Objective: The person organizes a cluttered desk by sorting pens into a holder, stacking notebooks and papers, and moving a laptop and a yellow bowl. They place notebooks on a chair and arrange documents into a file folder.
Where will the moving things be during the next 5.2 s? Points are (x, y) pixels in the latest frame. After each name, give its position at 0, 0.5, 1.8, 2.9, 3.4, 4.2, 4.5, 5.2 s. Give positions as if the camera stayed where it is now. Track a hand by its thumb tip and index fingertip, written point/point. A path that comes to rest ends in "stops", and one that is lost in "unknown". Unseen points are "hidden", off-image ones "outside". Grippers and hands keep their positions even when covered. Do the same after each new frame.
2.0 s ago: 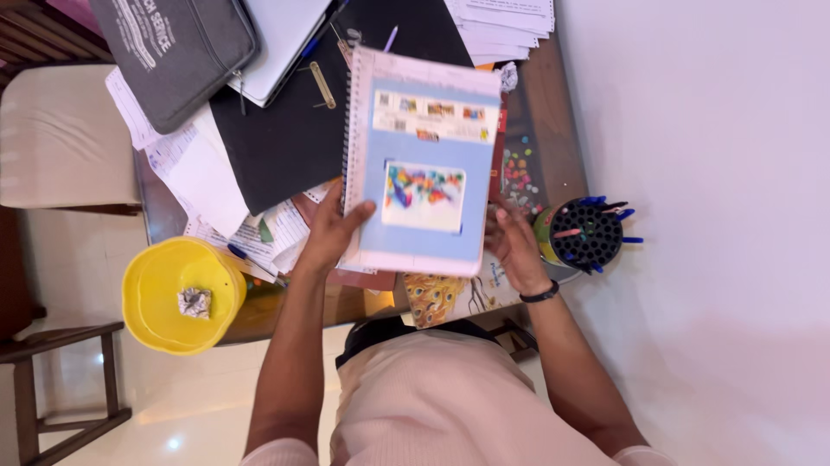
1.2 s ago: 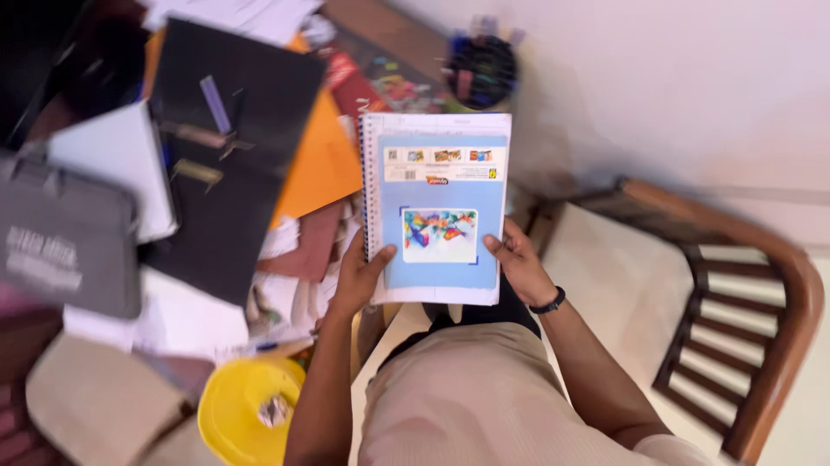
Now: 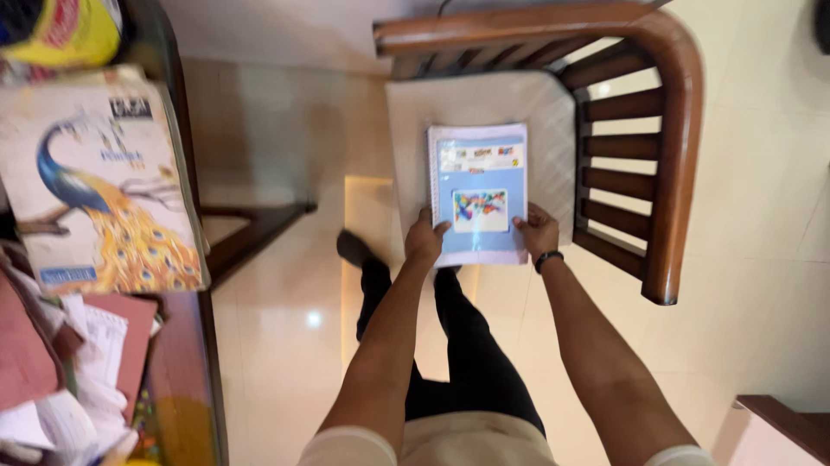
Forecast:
blue spiral notebook: (479, 194) (475, 177) (490, 120) (490, 120) (490, 120) (490, 120) (490, 120) hidden
peacock cover notebook: (99, 184) (99, 184) (116, 217) (469, 222) (519, 189) (483, 203) (483, 203) hidden
left hand: (449, 224)/(432, 209) (403, 232)/(394, 218) (88, 308)/(30, 293) (432, 249)/(430, 232) (492, 216)/(477, 203) (388, 288)/(383, 275) (298, 342)/(292, 326) (85, 339)/(81, 321)
right hand: (514, 217)/(521, 200) (487, 208)/(491, 199) (191, 251)/(192, 231) (516, 256)/(510, 232) (554, 215)/(551, 203) (431, 252)/(422, 249) (304, 305)/(296, 302) (37, 266)/(25, 259)

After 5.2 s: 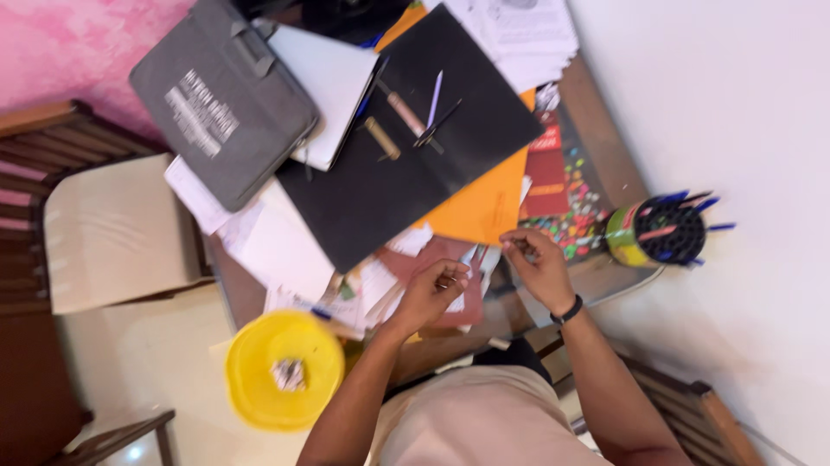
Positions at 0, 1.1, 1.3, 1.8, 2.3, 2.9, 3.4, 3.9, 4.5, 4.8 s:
stack of printed papers: (516, 36) outside outside outside (530, 204) (549, 202) (558, 196) (590, 199) (507, 218) (539, 203)
left hand: (465, 283)/(466, 272) (533, 168)/(531, 161) (531, 174)/(530, 167) (523, 202)/(524, 193) (455, 278)/(454, 266) (487, 264)/(480, 250) (526, 240)/(510, 216) (545, 218)/(512, 198) (472, 248)/(447, 236) (508, 228)/(493, 220)
right hand: (508, 246)/(507, 238) (550, 44)/(557, 30) (581, 7)/outside (677, 27)/outside (551, 260)/(561, 243) (580, 273)/(596, 249) (578, 194)/(587, 179) (608, 202)/(602, 188) (572, 227)/(579, 212) (567, 216)/(567, 209)

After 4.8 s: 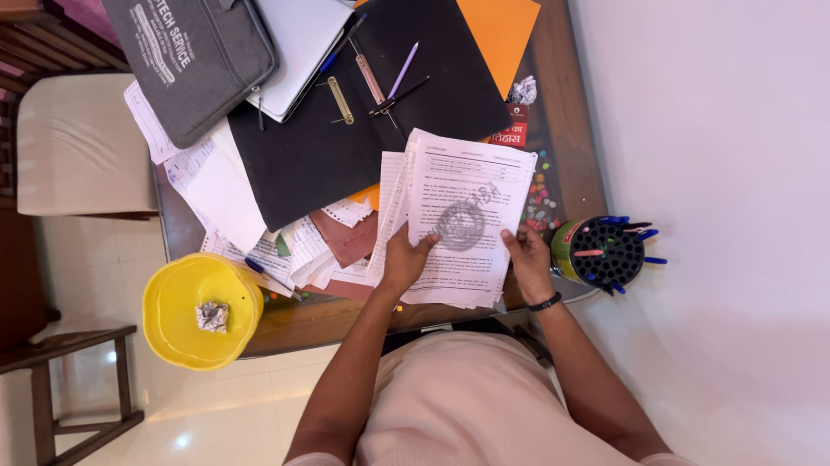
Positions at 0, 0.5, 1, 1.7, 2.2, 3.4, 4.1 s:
stack of printed papers: (460, 220) (459, 237) (352, 228) (408, 232) (355, 225) (390, 229) (361, 246)
left hand: (436, 235)/(427, 224) (417, 242)/(414, 227) (308, 243)/(303, 231) (369, 238)/(360, 219) (314, 236)/(302, 221) (346, 246)/(326, 220) (309, 248)/(296, 240)
right hand: (504, 235)/(507, 228) (504, 252)/(506, 237) (488, 243)/(501, 233) (474, 238)/(470, 217) (476, 243)/(480, 231) (452, 233)/(450, 220) (423, 265)/(432, 251)

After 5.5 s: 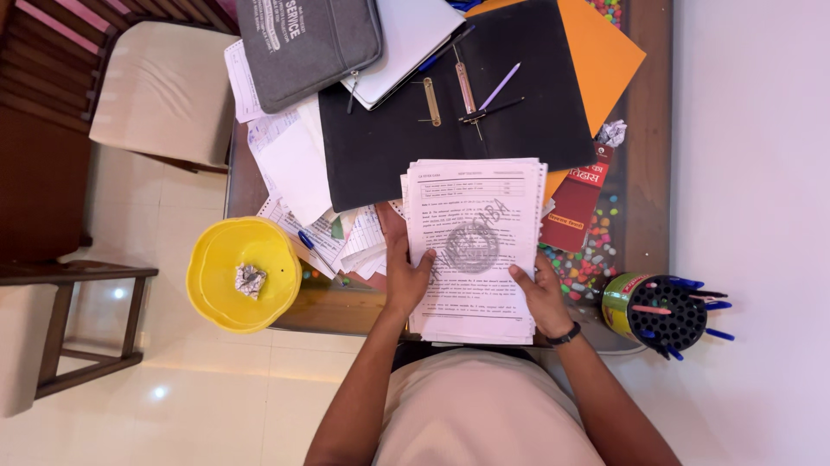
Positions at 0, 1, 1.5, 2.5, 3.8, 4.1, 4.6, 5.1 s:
stack of printed papers: (472, 250) (505, 274) (368, 231) (358, 180) (431, 163) stops
black file folder: (456, 106) (456, 106) (456, 106) (480, 105) (495, 152) stops
lavender pen: (499, 87) (499, 87) (499, 87) (499, 87) (499, 87) (499, 87) (499, 87) (561, 142)
black pen: (493, 110) (493, 110) (493, 110) (493, 110) (493, 110) (493, 110) (493, 110) (522, 173)
blue ballpoint pen: (436, 54) (436, 54) (436, 54) (436, 54) (436, 54) (436, 54) (448, 60) (485, 49)
left hand: (432, 249)/(421, 235) (461, 294)/(449, 274) (344, 258)/(332, 246) (329, 203)/(321, 188) (388, 170)/(366, 155) (416, 83)/(415, 81) (431, 75)/(424, 80) (457, 89)/(450, 87)
right hand: (511, 267)/(510, 252) (544, 286)/(542, 271) (502, 214)/(497, 212) (471, 184)/(478, 198) (524, 246)/(526, 251) (530, 208)/(540, 202) (541, 176)/(529, 154) (540, 171)/(528, 160)

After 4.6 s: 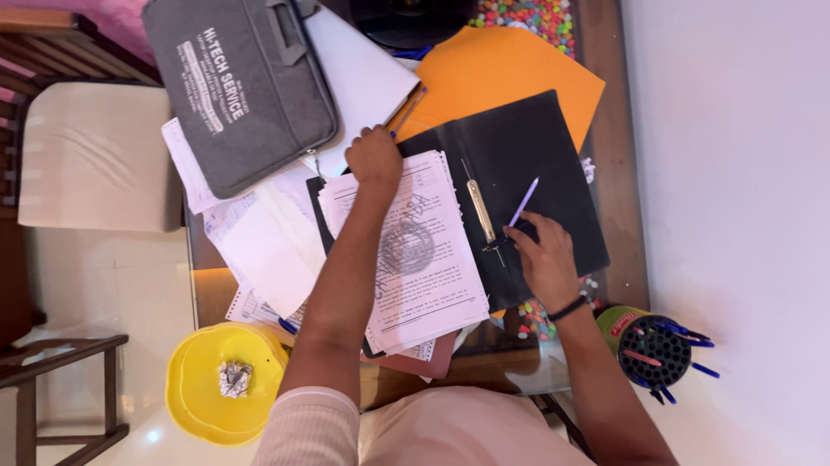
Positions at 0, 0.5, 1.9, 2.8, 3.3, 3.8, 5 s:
lavender pen: (524, 202) (536, 208) (755, 445) (754, 449) (751, 446) (753, 449) (733, 411)
black pen: (506, 238) (525, 263) outside outside outside outside outside
blue ballpoint pen: (405, 116) (447, 136) (728, 391) (739, 404) (740, 396) stops
left hand: (388, 135)/(381, 139) (422, 180)/(414, 177) (699, 370)/(708, 358) (693, 373)/(699, 360) (688, 381)/(700, 375) (650, 366)/(654, 345) (700, 417)/(722, 400)
right hand: (522, 248)/(507, 228) (520, 240)/(506, 230) (784, 458)/outside (779, 457)/(824, 461) (774, 454)/(816, 457) (775, 455)/(817, 456) (752, 447)/(784, 448)

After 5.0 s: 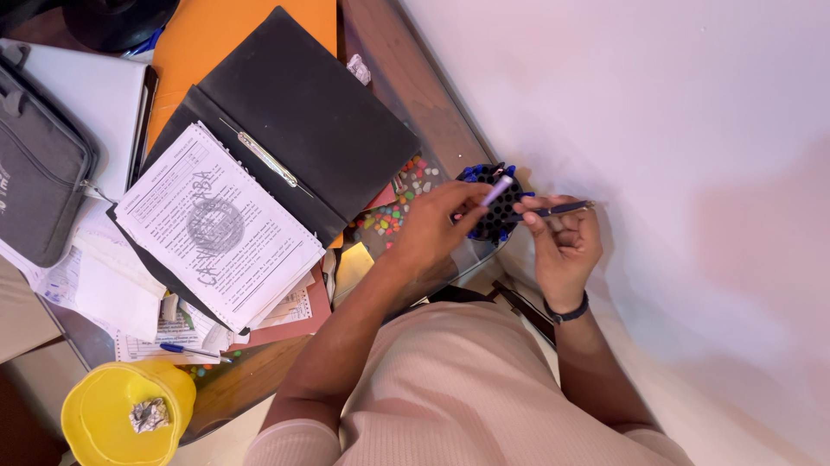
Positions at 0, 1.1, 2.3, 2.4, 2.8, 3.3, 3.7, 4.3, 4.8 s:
lavender pen: (494, 193) (443, 220) (458, 204) (456, 203) (460, 204) (460, 204) (460, 204) hidden hidden
black pen: (558, 210) (558, 205) (524, 220) (525, 223) (528, 229) (520, 220) (535, 213) hidden hidden
left hand: (482, 214)/(489, 189) (434, 227)/(446, 207) (462, 210)/(460, 192) (461, 218)/(459, 193) (451, 219)/(442, 195) (454, 220)/(448, 194) (462, 225)/(455, 195) (337, 257)/(327, 240) (220, 303)/(200, 300)
right hand: (531, 215)/(549, 200) (543, 211)/(556, 198) (509, 222)/(523, 207) (508, 225)/(527, 203) (516, 233)/(532, 208) (520, 219)/(524, 210) (532, 217)/(543, 196) (396, 212)/(395, 200) (391, 119)/(405, 100)

